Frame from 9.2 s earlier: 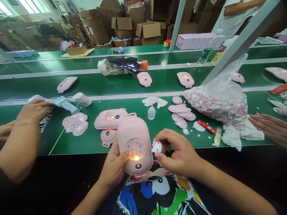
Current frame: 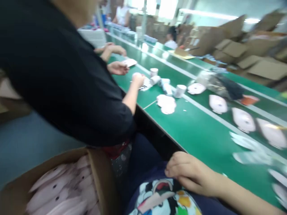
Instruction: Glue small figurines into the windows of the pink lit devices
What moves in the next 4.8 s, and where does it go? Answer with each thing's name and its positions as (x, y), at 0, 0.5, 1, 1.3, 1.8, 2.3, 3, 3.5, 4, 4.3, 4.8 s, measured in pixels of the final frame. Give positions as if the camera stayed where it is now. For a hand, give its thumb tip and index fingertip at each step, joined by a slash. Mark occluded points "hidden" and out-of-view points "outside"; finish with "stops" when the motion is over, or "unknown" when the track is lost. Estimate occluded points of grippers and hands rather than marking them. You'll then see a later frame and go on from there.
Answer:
pink oval device: hidden (223, 128) (236, 128) (238, 114) (243, 113) outside (284, 141) (273, 138) (272, 141) stops
pink oval device: hidden (206, 147) (221, 145) (221, 135) stops
round pink patterned insert: hidden hidden hidden hidden outside (275, 147) (257, 140) (253, 143) (255, 144) (250, 146) (250, 148)
right hand: (177, 176)/(166, 180) outside/(286, 174) (285, 180)/(271, 171) (284, 179)/(276, 181) outside/(286, 188) outside/(265, 144) (274, 160)/(261, 151) (266, 151)/(262, 148) (273, 149)/(279, 133) (258, 147)/(267, 127) (260, 149)/(272, 128)

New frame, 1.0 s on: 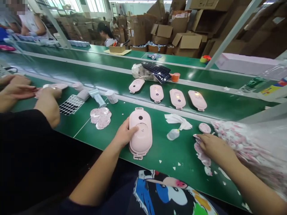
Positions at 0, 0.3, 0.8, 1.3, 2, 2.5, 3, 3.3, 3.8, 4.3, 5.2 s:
pink oval device: (140, 130) (122, 125) (114, 129) (114, 139) (135, 150) (134, 146) (134, 150) (136, 148) (137, 147) (140, 148) (141, 85)
pink oval device: (140, 148) (141, 137) stops
round pink patterned insert: hidden hidden (202, 145) (152, 144) (140, 145) (140, 148) (143, 147) (144, 148) (145, 149) (147, 150) hidden
left hand: (138, 126)/(135, 120) (124, 125)/(121, 117) (105, 130)/(108, 120) (119, 156)/(133, 126) (139, 164)/(139, 137) (139, 148)/(139, 135) (138, 147)/(137, 135) (139, 150)/(137, 133) (142, 157)/(137, 133) (145, 166)/(135, 131) (140, 82)/(139, 82)
right hand: (200, 140)/(195, 136) (198, 141)/(198, 143) (205, 145)/(201, 148) (155, 140)/(152, 141) (150, 160)/(139, 157) (149, 151)/(143, 152) (150, 148)/(148, 132) (146, 147)/(156, 121) (149, 148)/(157, 121) (150, 148)/(158, 121) unknown

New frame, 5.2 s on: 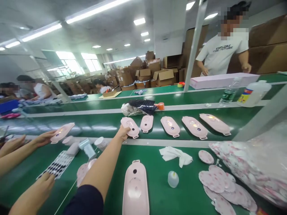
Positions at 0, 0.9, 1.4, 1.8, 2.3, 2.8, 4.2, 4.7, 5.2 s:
pink oval device: (130, 127) (160, 123) stops
pink oval device: (136, 191) (136, 191) (140, 212) outside outside outside outside outside (105, 214)
round pink patterned insert: hidden hidden hidden hidden (209, 184) (222, 181) hidden hidden (116, 214)
left hand: (130, 121)/(130, 121) (132, 158)/(128, 159) outside/(133, 200) unknown

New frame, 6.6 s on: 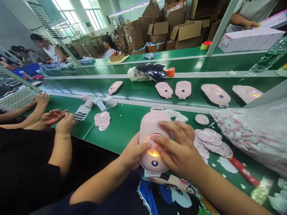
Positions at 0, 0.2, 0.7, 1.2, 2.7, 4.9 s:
pink oval device: (156, 142) (159, 145) (155, 165) (136, 157) (139, 148) hidden
round pink patterned insert: (154, 144) (160, 148) (153, 173) (135, 156) (141, 150) hidden
small glue bottle: (163, 130) (163, 130) (163, 130) (163, 130) (170, 134) (164, 131)
left hand: (155, 145)/(157, 134) (160, 150)/(159, 135) (155, 179)/(155, 150) (131, 167)/(136, 147) (135, 152)/(137, 139) unknown
right hand: (158, 143)/(153, 139) (160, 150)/(156, 146) (153, 171)/(149, 170) (164, 191)/(153, 168) (170, 138)/(168, 128) (198, 98)/(205, 92)

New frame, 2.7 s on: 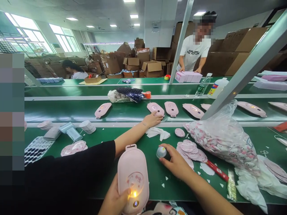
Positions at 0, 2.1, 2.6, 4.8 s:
pink oval device: (133, 180) hidden (134, 174) (144, 110)
round pink patterned insert: (135, 182) hidden (135, 175) hidden
right hand: (162, 157)/(158, 147) (174, 116)/(177, 111) (172, 164)/(160, 149) (181, 182)/(172, 176)

